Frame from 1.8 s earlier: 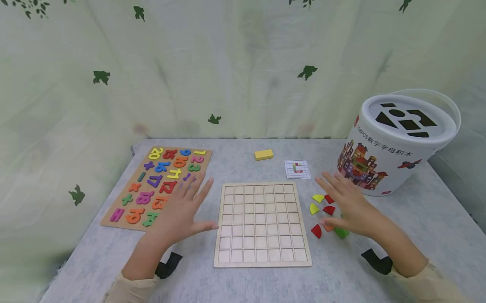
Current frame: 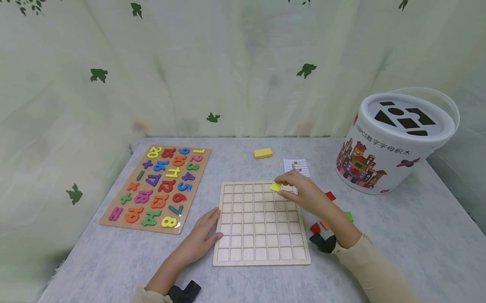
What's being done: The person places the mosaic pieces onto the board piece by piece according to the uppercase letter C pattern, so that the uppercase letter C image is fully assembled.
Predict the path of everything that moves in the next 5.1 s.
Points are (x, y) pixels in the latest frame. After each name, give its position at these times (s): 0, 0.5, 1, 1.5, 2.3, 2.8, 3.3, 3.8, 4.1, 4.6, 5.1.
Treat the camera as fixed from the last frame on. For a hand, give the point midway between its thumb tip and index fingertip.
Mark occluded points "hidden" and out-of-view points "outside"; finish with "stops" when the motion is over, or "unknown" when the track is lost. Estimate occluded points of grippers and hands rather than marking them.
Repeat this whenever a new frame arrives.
yellow quarter-circle tile: (276, 187) (250, 192) (249, 197) stops
red square tile: (330, 196) (330, 196) (330, 196) (330, 196) (330, 197) (329, 197) (330, 198) (325, 192) (309, 186) (268, 187) (260, 197)
right hand: (269, 188) (243, 192) (241, 196) (241, 197) (292, 185) (320, 196) (323, 197) (318, 192) (302, 187) (262, 187) (253, 196)

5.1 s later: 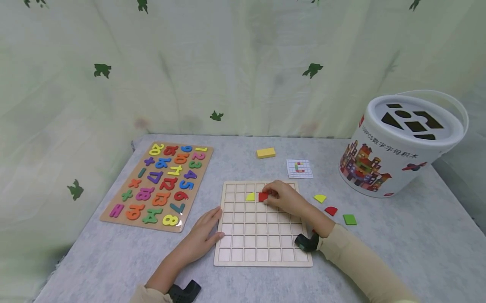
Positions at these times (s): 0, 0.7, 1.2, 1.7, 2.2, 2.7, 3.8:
yellow quarter-circle tile: (320, 199) (320, 199) (320, 199) (320, 199) (318, 199) (306, 189) (272, 195)
right hand: (256, 196) (254, 196) (282, 186) (308, 198) (308, 198) (295, 189) (263, 195)

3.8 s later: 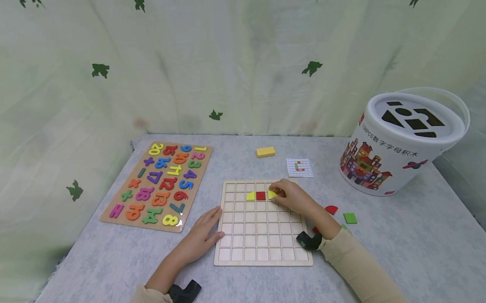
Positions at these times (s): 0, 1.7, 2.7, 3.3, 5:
green square tile: (350, 218) (350, 218) (331, 199) (285, 183) (250, 206)
right hand: (263, 194) (333, 207) (322, 200) (277, 183) (244, 206)

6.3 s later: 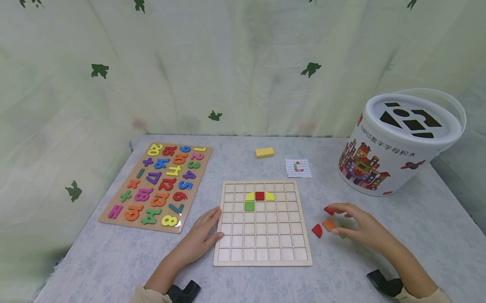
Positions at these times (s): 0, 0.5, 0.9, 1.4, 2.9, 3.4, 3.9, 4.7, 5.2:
green square tile: (342, 235) (343, 232) (343, 230) (320, 219) (251, 216) stops
right hand: (321, 218) (332, 233) (333, 231) (311, 220) (242, 217) (242, 218) (264, 213) (308, 229) (306, 233)

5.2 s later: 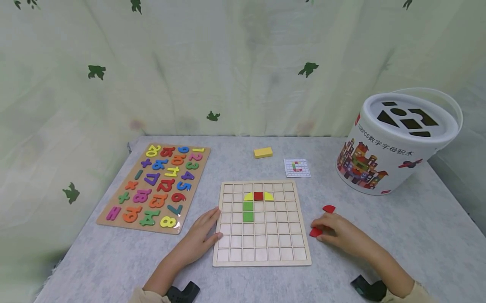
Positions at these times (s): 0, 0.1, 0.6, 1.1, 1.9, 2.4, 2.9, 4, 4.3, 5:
red quarter-circle tile: (315, 232) (315, 232) (301, 223) (265, 225) (252, 228) stops
orange square tile: (328, 224) (328, 224) (328, 224) (328, 224) (328, 224) (328, 224) (328, 224) (327, 226) (327, 227) (294, 221)
right hand: (305, 232) (305, 232) (292, 225) (256, 228) (245, 230) (243, 229) (248, 227) (315, 229) (318, 229) (286, 221)

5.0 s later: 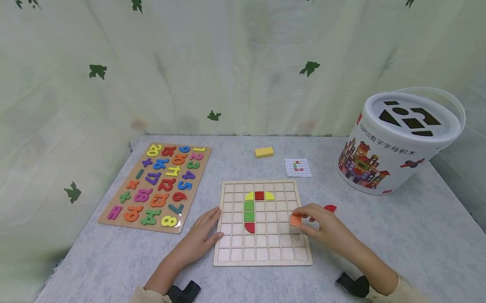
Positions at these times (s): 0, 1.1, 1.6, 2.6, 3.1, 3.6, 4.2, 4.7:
orange square tile: (295, 221) (261, 228) stops
red quarter-circle tile: (330, 208) (330, 208) (330, 208) (330, 211) (327, 213) (325, 213) (320, 214) (287, 222)
right hand: (287, 221) (254, 228) (264, 220) (320, 211) (320, 212) (316, 213) (308, 214) (277, 224)

